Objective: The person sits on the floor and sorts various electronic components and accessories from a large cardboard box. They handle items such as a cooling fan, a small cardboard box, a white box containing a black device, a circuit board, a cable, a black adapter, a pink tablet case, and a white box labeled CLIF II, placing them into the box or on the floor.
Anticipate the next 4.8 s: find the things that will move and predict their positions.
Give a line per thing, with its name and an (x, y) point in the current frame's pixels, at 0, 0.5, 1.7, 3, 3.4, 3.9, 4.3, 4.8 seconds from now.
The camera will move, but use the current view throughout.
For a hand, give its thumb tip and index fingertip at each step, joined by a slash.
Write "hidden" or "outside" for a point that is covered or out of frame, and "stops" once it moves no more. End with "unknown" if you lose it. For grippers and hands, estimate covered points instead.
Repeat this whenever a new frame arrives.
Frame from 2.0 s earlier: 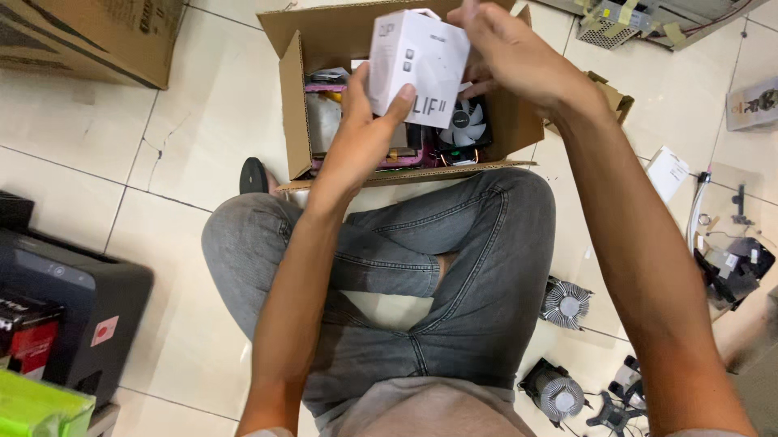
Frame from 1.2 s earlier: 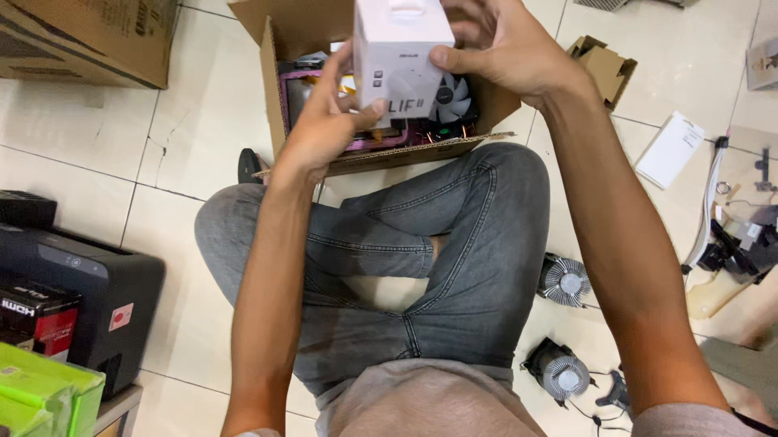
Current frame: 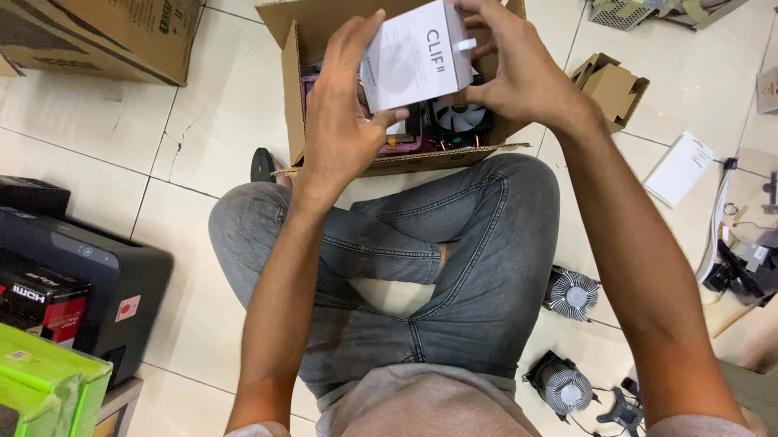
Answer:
white CLIF II box: (416, 57) (416, 72) (424, 75) (678, 212) (620, 233) stops
flat white box: (678, 169) (678, 169) (678, 169) (678, 169) (678, 169) (678, 169) (674, 161) (644, 164)
left hand: (404, 117)/(378, 13) (414, 134)/(384, 31) (381, 94)/(375, 63) (621, 223)/(609, 214) (627, 237)/(607, 250) (619, 196)/(613, 175) (617, 198)/(619, 178) (666, 174)/(637, 125)
right hand: (442, 105)/(447, 5) (450, 107)/(444, 16) (465, 77)/outside (675, 240)/outside (627, 250)/(691, 240) (670, 185)/(718, 177) (638, 178)/(699, 184) (606, 227)/(670, 165)

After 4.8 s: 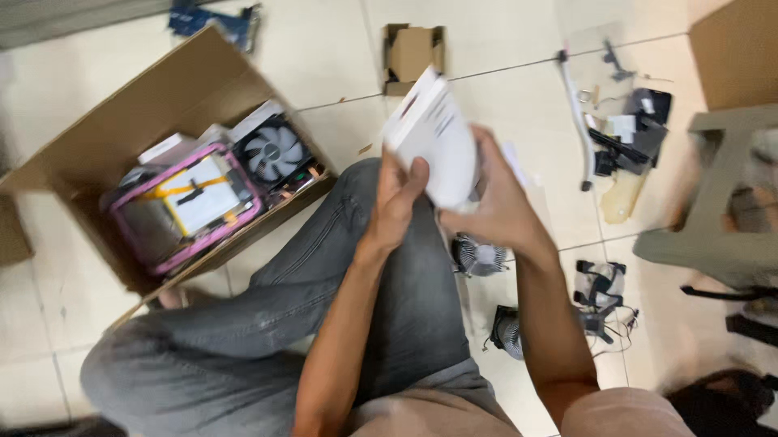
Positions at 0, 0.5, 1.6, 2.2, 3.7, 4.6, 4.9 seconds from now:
flat white box: (434, 136) (328, 207) (224, 123) (233, 127) stops
white sleeved cable with black connectors: (580, 121) (580, 121) (580, 121) (580, 121) (580, 124) (533, 134) (522, 130)
left hand: (428, 154)/(403, 107) (353, 212)/(333, 181) (183, 175)/(166, 159) (202, 148)/(210, 144) (505, 128)/(503, 123) (507, 109)/(506, 101) (503, 95)/(481, 78)
right hand: (431, 211)/(457, 124) (345, 272)/(331, 182) (246, 99)/(251, 106) (250, 110)/(263, 119) (559, 128)/(569, 109) (539, 153)/(539, 147) (529, 141)/(530, 137)

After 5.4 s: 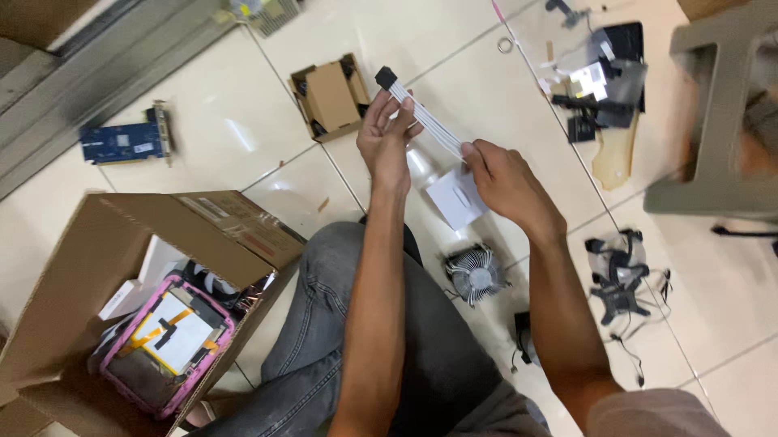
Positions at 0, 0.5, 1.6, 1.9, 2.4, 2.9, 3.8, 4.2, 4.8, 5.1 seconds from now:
white sleeved cable with black connectors: (440, 131) outside hidden hidden hidden hidden hidden hidden hidden hidden
clear plastic sheet: hidden hidden hidden hidden (588, 52) (467, 140) hidden hidden hidden hidden
left hand: (406, 102)/(386, 91) (266, 27)/(208, 15) (450, 108)/(447, 94) (542, 149)/(535, 128) (464, 129)/(467, 100) (440, 103)/(427, 94) (440, 114)/(427, 107) (474, 176)/(447, 144) (417, 237)/(435, 186) (434, 203)/(392, 176)
right hand: (466, 151)/(466, 171) (309, 46)/(296, 22) (462, 125)/(477, 101) (573, 85)/(635, 65) (549, 53)/(595, 26) (496, 104)/(492, 102) (575, 98)/(610, 84) (495, 187)/(497, 173) (466, 292)/(484, 248) (445, 267)/(462, 228)

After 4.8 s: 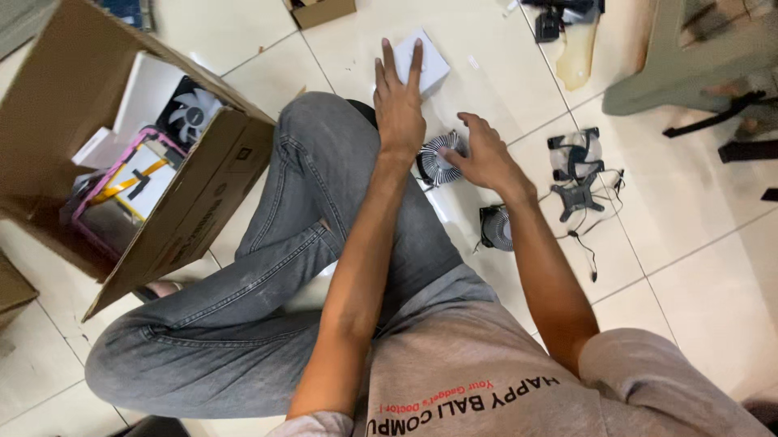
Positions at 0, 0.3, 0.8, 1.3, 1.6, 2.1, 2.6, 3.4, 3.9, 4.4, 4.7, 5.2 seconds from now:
large open cardboard box: (134, 158) (134, 158) (134, 158) (134, 158) (134, 158) (142, 149) (145, 158) (164, 151) (200, 159) (172, 170) (172, 166) (144, 163)
blue graphics card: (128, 10) (128, 10) (128, 10) (128, 10) (128, 10) (128, 10) (128, 10) (128, 10) (128, 10) (109, 10) (104, 12) outside
left hand: (399, 112)/(416, 42) (414, 60)/(375, 31) (315, 1)/(277, 8) outside (269, 34)/outside (155, 227)/(92, 213) (167, 244)/(51, 226) (83, 109)/outside (40, 120)/(75, 142) (55, 123)/(62, 123) (51, 124)/(59, 120) (44, 147)/(18, 115)
right hand: (442, 148)/(460, 112) (422, 113)/(439, 69) (360, 15)/outside outside (263, 12)/outside (194, 127)/(169, 88) (223, 141)/(174, 59) (148, 151)/(116, 84) (114, 11)/outside (157, 34)/outside (142, 39)/(124, 3) outside

